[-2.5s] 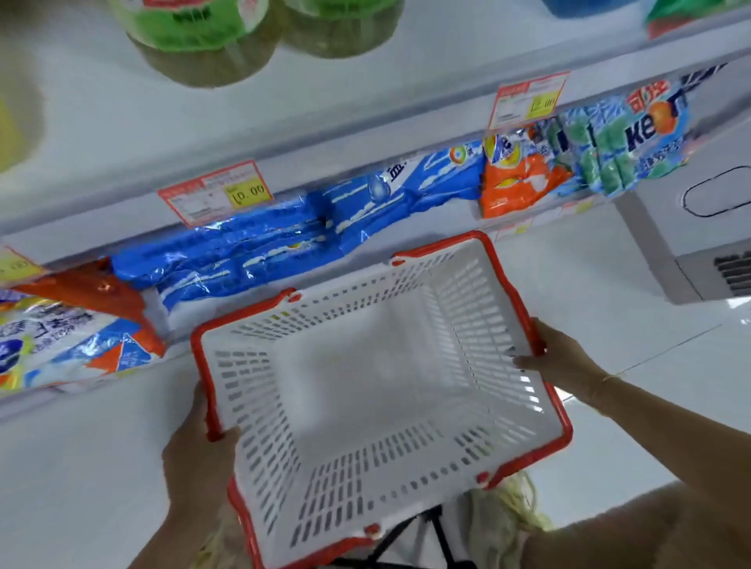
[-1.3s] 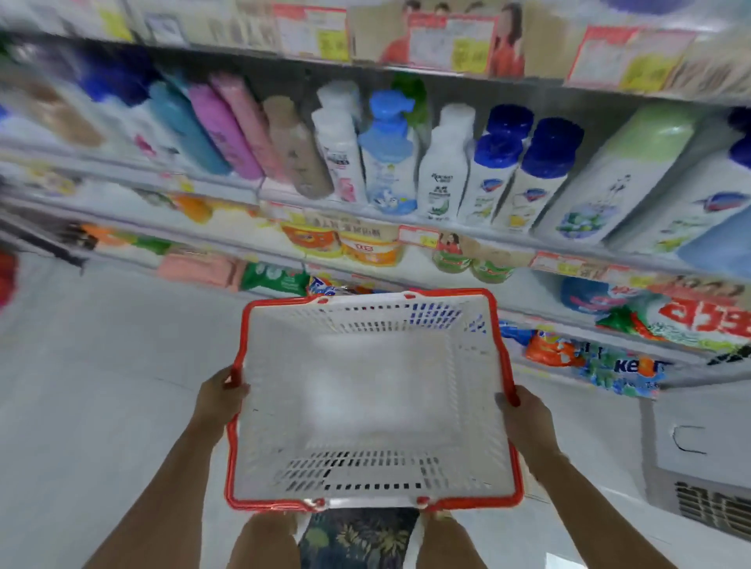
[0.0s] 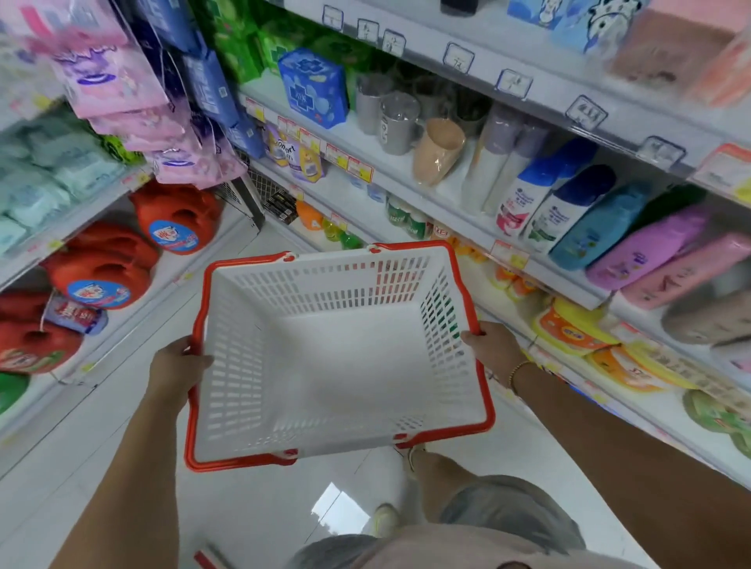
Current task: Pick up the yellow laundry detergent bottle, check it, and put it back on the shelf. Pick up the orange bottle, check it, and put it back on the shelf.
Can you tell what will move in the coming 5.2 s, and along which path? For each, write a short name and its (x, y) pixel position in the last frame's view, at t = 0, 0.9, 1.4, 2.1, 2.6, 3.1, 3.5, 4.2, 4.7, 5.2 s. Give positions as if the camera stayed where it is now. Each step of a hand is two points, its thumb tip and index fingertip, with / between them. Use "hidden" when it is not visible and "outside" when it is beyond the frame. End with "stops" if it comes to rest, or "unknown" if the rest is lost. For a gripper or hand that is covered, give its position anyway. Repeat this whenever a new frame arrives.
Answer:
white shopping basket with red handles: (338, 352) (305, 265) (292, 296) (333, 325) (334, 320) (358, 334) stops
yellow detergent bottle with orange label and cap: hidden hidden hidden hidden hidden (513, 276) (513, 276) (524, 295) (445, 338) (411, 310)
left hand: (208, 362)/(197, 341) (217, 249)/(219, 238) (229, 258)/(237, 249) (290, 287)/(296, 283) (297, 280)/(298, 273) (418, 276)/(409, 278) (464, 290)/(464, 288) (465, 292)/(460, 292) (440, 343)/(450, 329) (425, 302)/(427, 293)
right hand: (463, 332)/(466, 346) (404, 302)/(403, 302) (357, 345)/(361, 347) (375, 366)/(379, 362) (380, 359)/(384, 358) (454, 297)/(455, 302) (493, 298)/(495, 307) (502, 293)/(516, 295) (447, 331)/(459, 325) (418, 326)/(435, 321)

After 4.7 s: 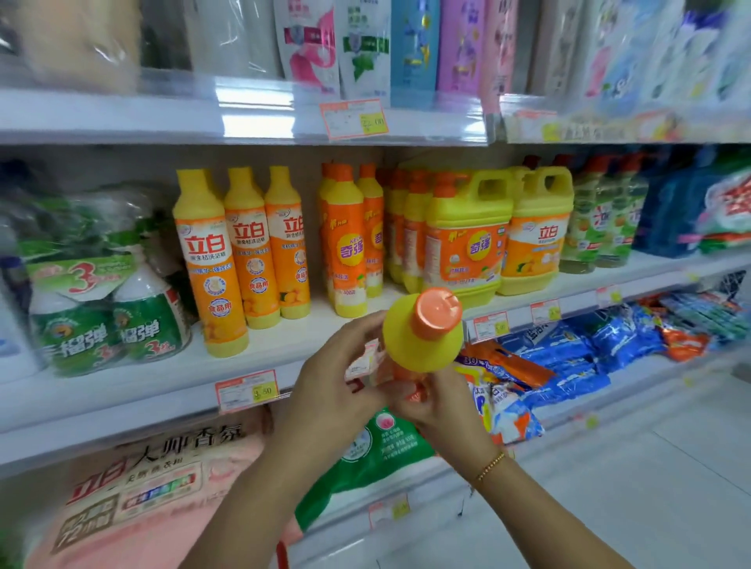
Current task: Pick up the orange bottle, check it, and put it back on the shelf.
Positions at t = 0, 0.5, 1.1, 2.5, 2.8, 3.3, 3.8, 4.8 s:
yellow detergent bottle with orange label and cap: (417, 346) (304, 297) (303, 313) (409, 451) (449, 544) outside outside outside
yellow detergent bottle with orange label and cap: (345, 243) (345, 243) (345, 243) (345, 243) (345, 243) (345, 243) (345, 243) (364, 277)
left hand: (416, 387)/(404, 316) (312, 277)/(296, 267) (289, 297)/(268, 256) (408, 459)/(385, 405) (454, 561)/(425, 504) outside/(438, 556) (419, 397)/(401, 422) (379, 311)/(361, 267)
right hand: (386, 394)/(388, 361) (342, 412)/(368, 323) (367, 370)/(331, 361) (416, 452)/(398, 437) (440, 500)/(428, 482) (448, 543)/(442, 530) (427, 354)/(428, 359) (400, 341)/(411, 310)

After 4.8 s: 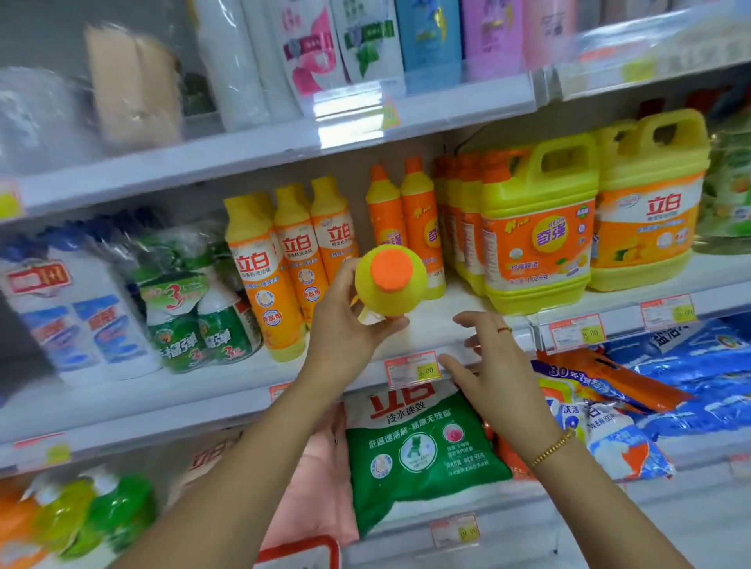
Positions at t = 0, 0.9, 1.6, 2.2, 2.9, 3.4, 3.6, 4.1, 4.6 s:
yellow detergent bottle with orange label and cap: (390, 285) (257, 312) (277, 379) (291, 459) outside outside outside outside outside
yellow detergent bottle with orange label and cap: (386, 217) (386, 217) (386, 217) (386, 217) (386, 217) (386, 217) (386, 217) (386, 217) (387, 234)
left hand: (409, 320)/(384, 275) (224, 300)/(268, 286) (300, 352)/(270, 323) (255, 360)/(294, 374) outside/(442, 509) outside outside (423, 338)/(427, 338) (416, 255)/(394, 252)
right hand: (438, 353)/(451, 317) (332, 397)/(343, 314) (301, 476)/(318, 393) (311, 500)/(260, 511) (500, 557)/(510, 555) outside outside (498, 321)/(504, 306) (473, 322)/(476, 327)

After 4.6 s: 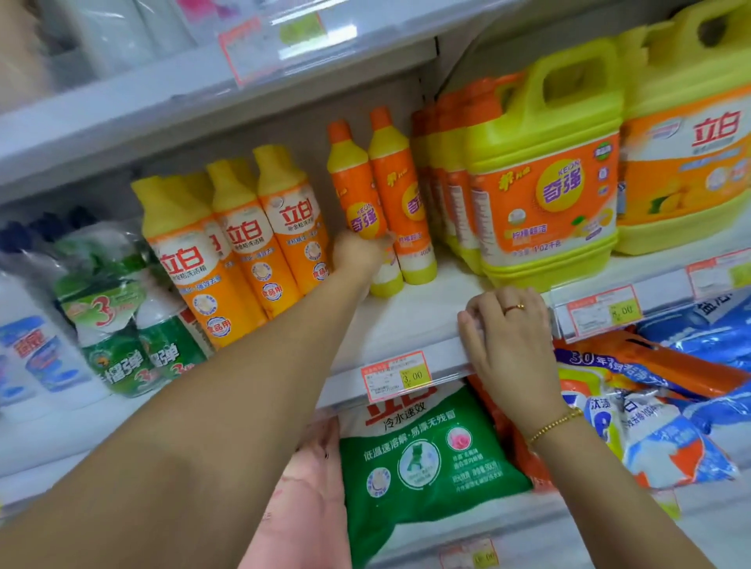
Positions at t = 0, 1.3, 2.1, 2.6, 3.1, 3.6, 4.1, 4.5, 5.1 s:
yellow detergent bottle with orange label and cap: (363, 211) outside (1, 468) outside outside outside outside outside hidden
left hand: (398, 233)/(374, 232) (56, 402)/(144, 371) (126, 489)/(135, 375) outside/(127, 376) (98, 428)/(154, 421) outside/(394, 558) outside outside (400, 257)/(384, 247)
right hand: (470, 310)/(474, 315) (170, 526)/(179, 388) outside/(159, 405) unknown

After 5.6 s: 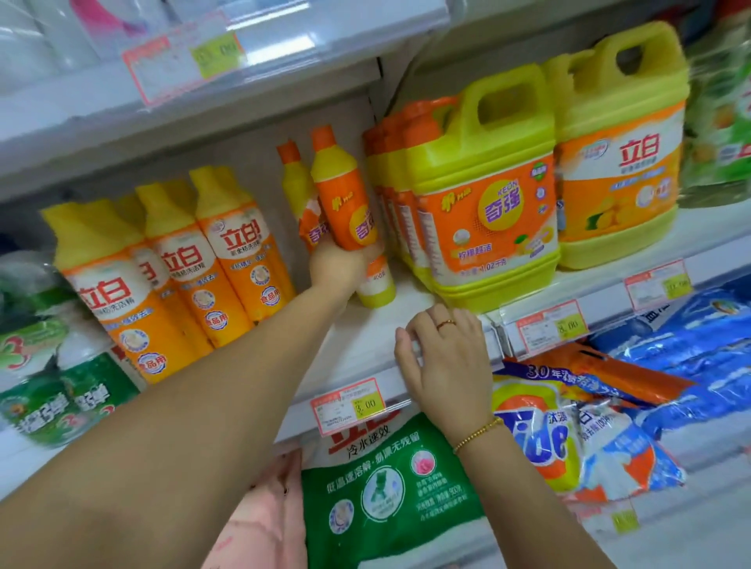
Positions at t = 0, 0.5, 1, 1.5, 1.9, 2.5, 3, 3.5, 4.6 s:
yellow detergent bottle with orange label and cap: (350, 219) (257, 245) outside outside outside outside outside outside hidden
left hand: (379, 242)/(349, 231) (315, 332)/(271, 261) outside outside outside/(2, 507) unknown
right hand: (404, 324)/(415, 339) (321, 385)/(347, 307) outside/(152, 482) outside outside/(66, 551) unknown

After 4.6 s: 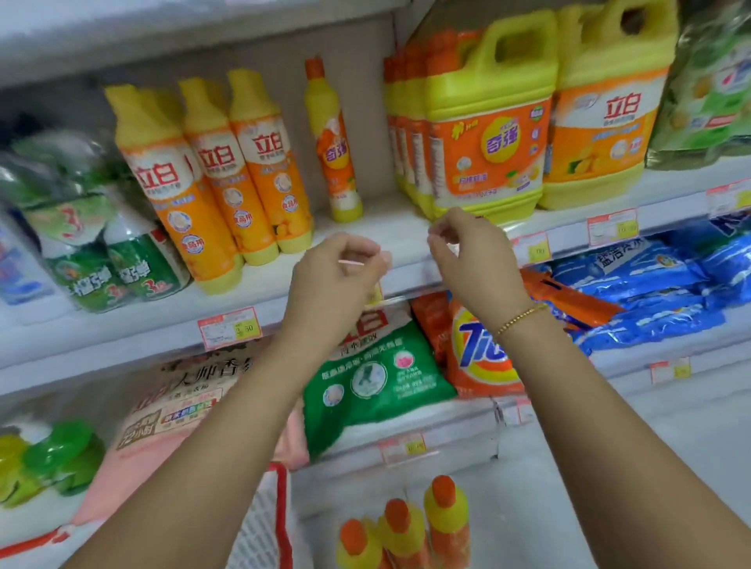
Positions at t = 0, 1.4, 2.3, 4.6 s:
yellow detergent bottle with torn orange label: (332, 143) (280, 142) (121, 385) outside
left hand: (388, 253)/(382, 252) (333, 224)/(292, 168) (185, 432)/(141, 382) outside
right hand: (431, 234)/(432, 234) (366, 261)/(380, 217) (140, 373)/(195, 378) (188, 482)/(176, 483)

